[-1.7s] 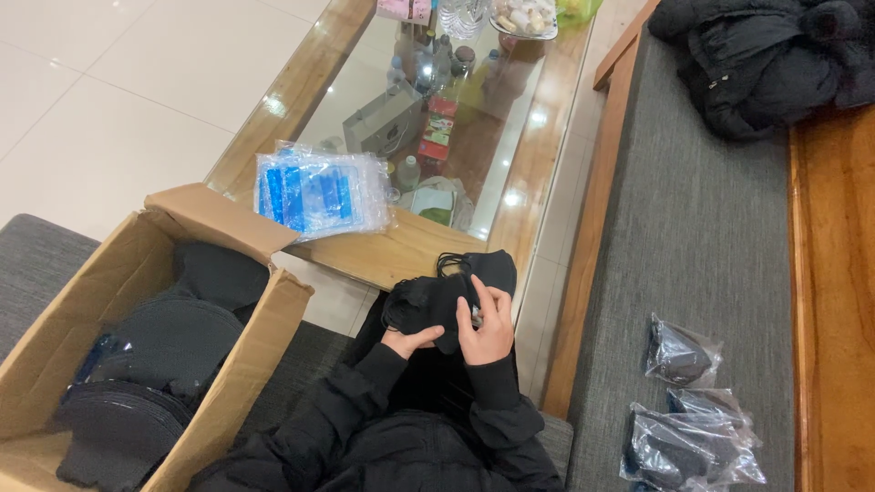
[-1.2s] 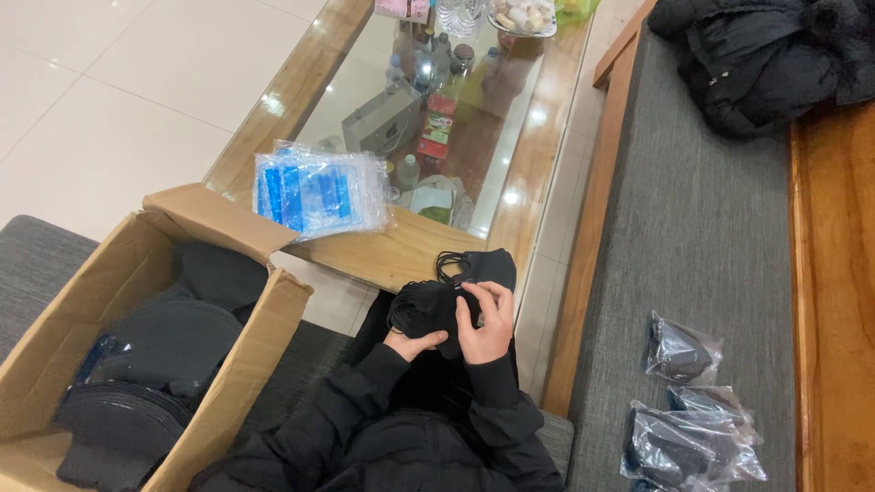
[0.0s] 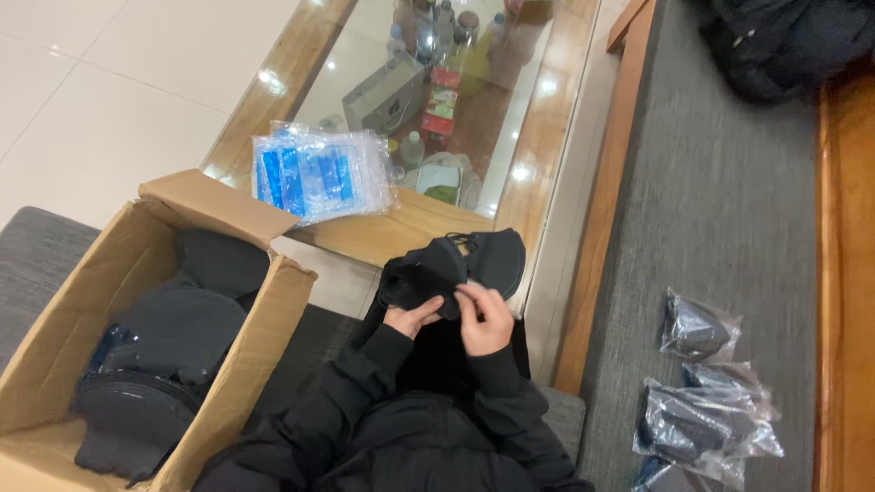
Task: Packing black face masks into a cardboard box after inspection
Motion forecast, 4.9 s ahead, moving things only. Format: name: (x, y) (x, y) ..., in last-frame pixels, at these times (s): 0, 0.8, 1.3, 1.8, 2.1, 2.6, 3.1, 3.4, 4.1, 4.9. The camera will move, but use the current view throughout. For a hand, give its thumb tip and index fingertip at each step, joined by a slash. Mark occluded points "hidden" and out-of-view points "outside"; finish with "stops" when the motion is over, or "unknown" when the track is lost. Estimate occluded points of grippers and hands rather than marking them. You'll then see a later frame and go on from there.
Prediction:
bunch of black face masks: (413, 282) (416, 273) (417, 274) (424, 280) (424, 281) (430, 279) (439, 293) (440, 294) (430, 295) (418, 281)
black face mask: (447, 265) (495, 251) (493, 257) stops
left hand: (444, 299)/(439, 289) (429, 287)/(431, 293) (429, 285)/(426, 297) (444, 297)/(438, 286) (442, 297)/(437, 290) (444, 300)/(437, 287) (459, 312)/(449, 295) (459, 313)/(448, 296) (460, 312)/(449, 299) (444, 295)/(441, 277)
right hand: (457, 293)/(457, 287) (514, 271)/(517, 270) (510, 278)/(523, 273) (505, 277)/(517, 266) (511, 276)/(518, 265) (451, 296)/(472, 265) (463, 294)/(489, 257) (463, 292)/(473, 263) (457, 294)/(461, 289) (453, 301)/(452, 286)

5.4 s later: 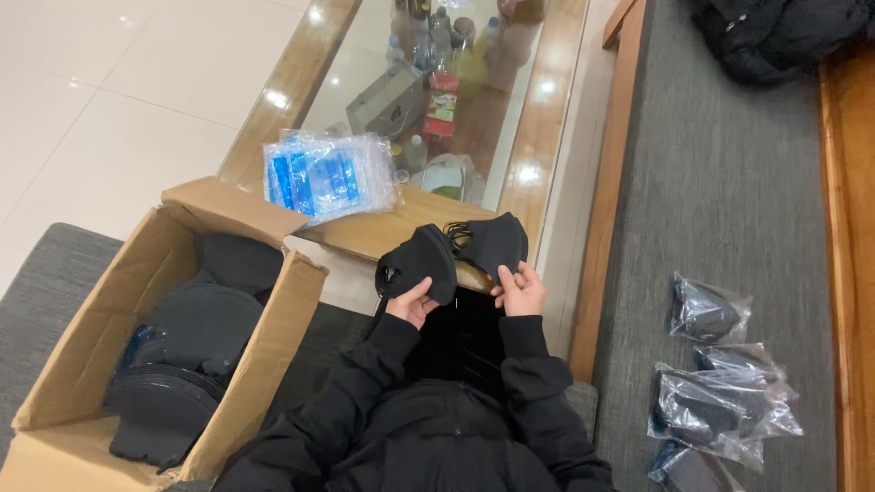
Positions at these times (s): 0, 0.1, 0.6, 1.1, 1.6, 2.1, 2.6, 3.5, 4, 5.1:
bunch of black face masks: (418, 265) (419, 266) (422, 267) (427, 272) (430, 271) (432, 273) (440, 283) (442, 288) (439, 290) (420, 278)
left hand: (432, 273)/(424, 290) (437, 273)/(424, 293) (439, 275)/(412, 305) (441, 285)/(436, 275) (447, 283)/(442, 271) (452, 292)/(444, 277) (460, 301)/(450, 278) (466, 303)/(458, 293) (471, 307)/(460, 305) (454, 291)/(447, 277)
right hand: (503, 269)/(509, 264) (504, 269)/(509, 263) (507, 266)/(528, 259) (498, 267)/(512, 255) (457, 274)/(475, 250) (458, 283)/(474, 250) (463, 277)/(479, 244) (467, 276)/(474, 251) (465, 275)/(470, 274) (450, 288)/(451, 279)

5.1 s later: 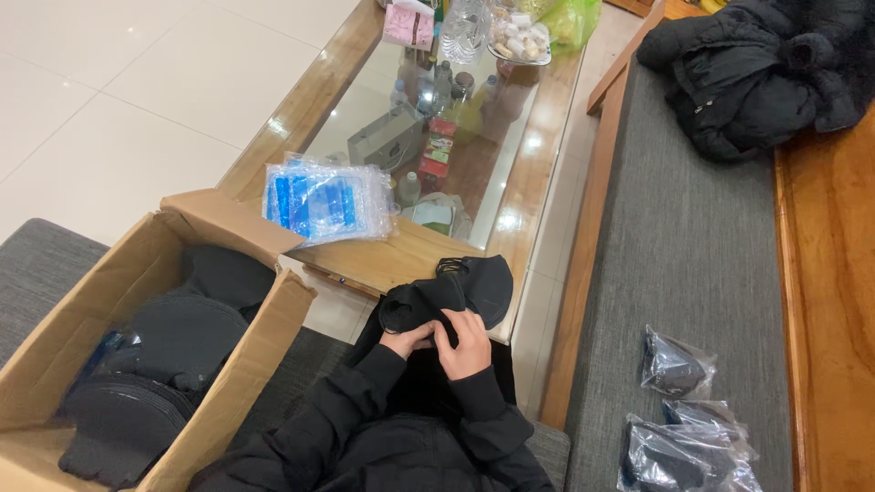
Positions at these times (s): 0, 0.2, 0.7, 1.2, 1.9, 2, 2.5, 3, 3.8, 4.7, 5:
bunch of black face masks: (409, 309) (405, 306) (407, 304) (409, 304) (409, 305) (410, 304) (406, 292) (409, 299) (420, 308) (430, 315) (431, 318)
black face mask: (442, 295) (440, 291) (444, 291) (446, 290) (445, 289) (448, 286) (472, 278) (484, 282) stops
left hand: (440, 324)/(433, 310) (438, 320)/(427, 304) (440, 319)/(427, 301) (442, 323)/(424, 301) (440, 323)/(427, 304) (440, 320)/(427, 303) (421, 304)/(415, 318) (420, 301)/(422, 303) (439, 320)/(424, 306) (447, 322)/(437, 307) (448, 325)/(436, 308)
right hand: (439, 321)/(441, 311) (438, 323)/(439, 313) (446, 321)/(444, 312) (446, 319)/(446, 313) (448, 318)/(444, 312) (451, 315)/(451, 309) (482, 307)/(484, 304) (494, 301)/(517, 300) (486, 297)/(489, 289) (456, 303)/(467, 284) (458, 303)/(467, 284)

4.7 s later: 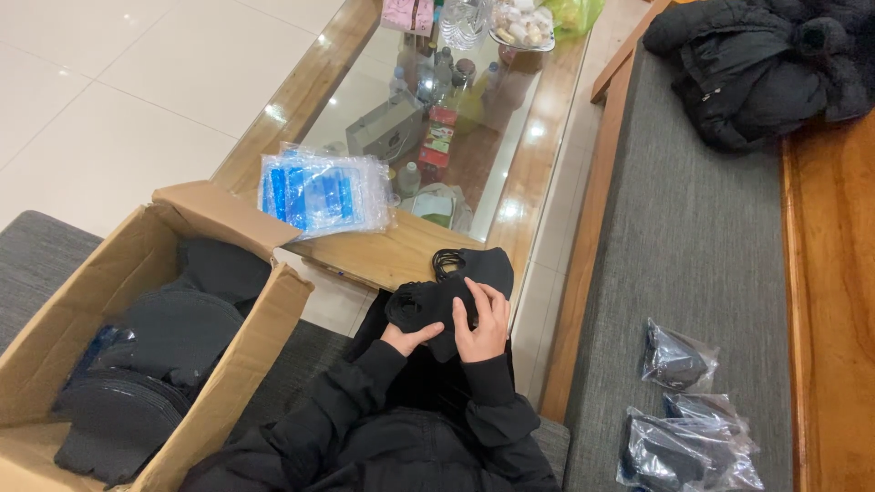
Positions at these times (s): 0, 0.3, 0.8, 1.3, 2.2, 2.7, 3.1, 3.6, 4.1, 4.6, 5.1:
bunch of black face masks: (429, 312) (431, 314) (428, 317) (427, 317) (410, 298) (409, 298) (409, 298) (408, 290) (418, 301) (434, 306) (435, 317)
black face mask: hidden hidden hidden hidden (443, 286) (445, 285) (447, 276) (483, 271) stops
left hand: (446, 318)/(437, 303) (447, 321)/(436, 303) (448, 328)/(440, 300) (449, 328)/(441, 301) (436, 313)/(419, 296) (441, 314)/(423, 300) (433, 299)/(416, 298) (429, 297)/(420, 305) (437, 316)/(417, 297) (447, 326)/(433, 308) (455, 333)/(448, 322)
right hand: (456, 300)/(467, 280) (458, 299)/(467, 280) (461, 299)/(469, 280) (462, 300)/(465, 294) (442, 313)/(447, 310) (449, 310)/(447, 303) (465, 296)/(476, 290) (498, 294)/(507, 286) (490, 294)/(501, 284) (467, 306)/(486, 280) (464, 302)/(478, 278)

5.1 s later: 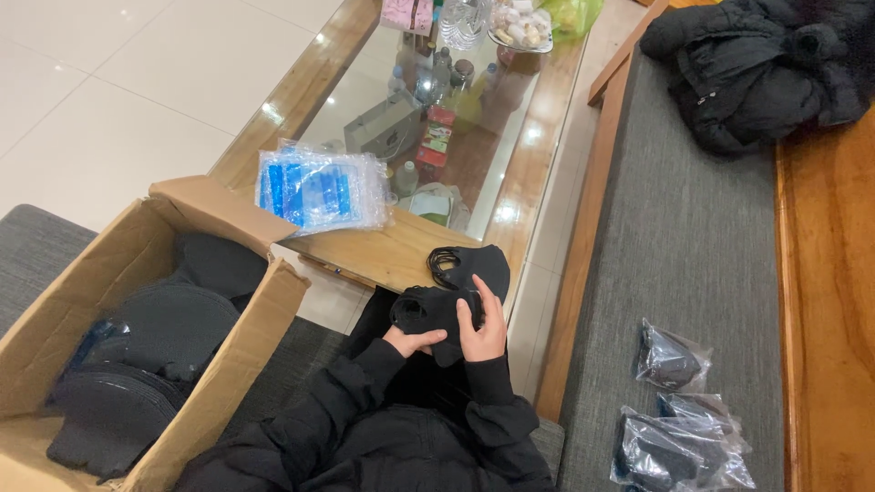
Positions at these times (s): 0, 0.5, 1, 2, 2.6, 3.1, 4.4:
bunch of black face masks: (432, 316) (429, 319) (420, 307) (411, 300) (407, 293) (400, 287) (425, 304)
black face mask: hidden hidden hidden (445, 282) (478, 265) (479, 268) (486, 269)
left hand: (452, 332)/(444, 321) (456, 337)/(446, 336) (444, 322)/(438, 308) (439, 320)/(430, 308) (424, 306)/(422, 300) (414, 304)/(419, 309) (446, 325)/(441, 313)
right hand: (460, 301)/(475, 277) (466, 301)/(461, 299) (449, 309)/(458, 299) (451, 307)/(453, 301) (493, 288)/(496, 287) (492, 289)/(501, 286) (449, 299)/(463, 273)

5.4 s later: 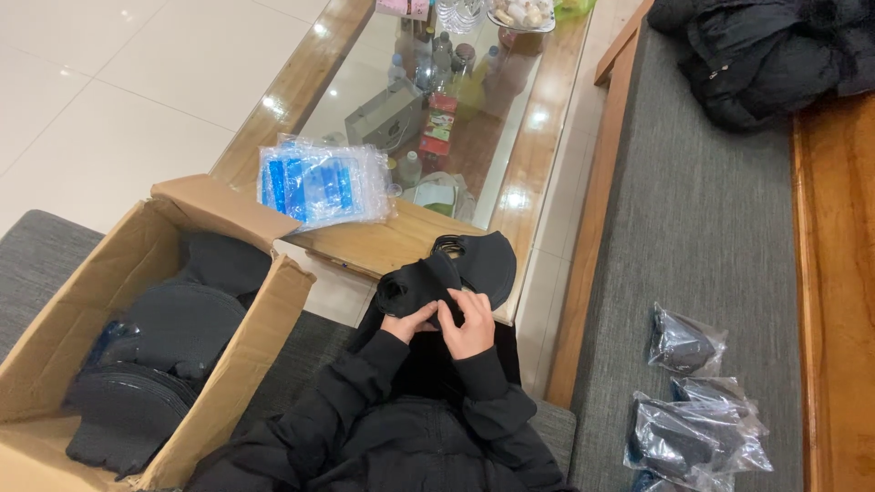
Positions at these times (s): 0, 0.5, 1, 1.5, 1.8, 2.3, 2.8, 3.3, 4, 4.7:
bunch of black face masks: (416, 290) (413, 285) (412, 285) (413, 285) (410, 290) (401, 279) (410, 278) (419, 285) (433, 296) (433, 307)
black face mask: (443, 275) (441, 270) (442, 270) (443, 268) (451, 261) (483, 251) (484, 255) stops
left hand: (442, 303)/(434, 293) (438, 301)/(428, 286) (441, 304)/(428, 287) (441, 303)/(429, 288) (435, 301)/(430, 293) (409, 285)/(419, 289) (422, 293)/(430, 290) (439, 298)/(434, 289) (451, 313)/(445, 308) (461, 322)/(448, 325)
right hand: (441, 300)/(446, 293) (442, 304)/(443, 296) (449, 300)/(450, 294) (456, 296)/(455, 290) (473, 283)/(474, 277) (495, 276)/(496, 274) (503, 276)/(517, 266) (503, 277)/(518, 265) (462, 289)/(482, 260) (464, 285)/(459, 282)

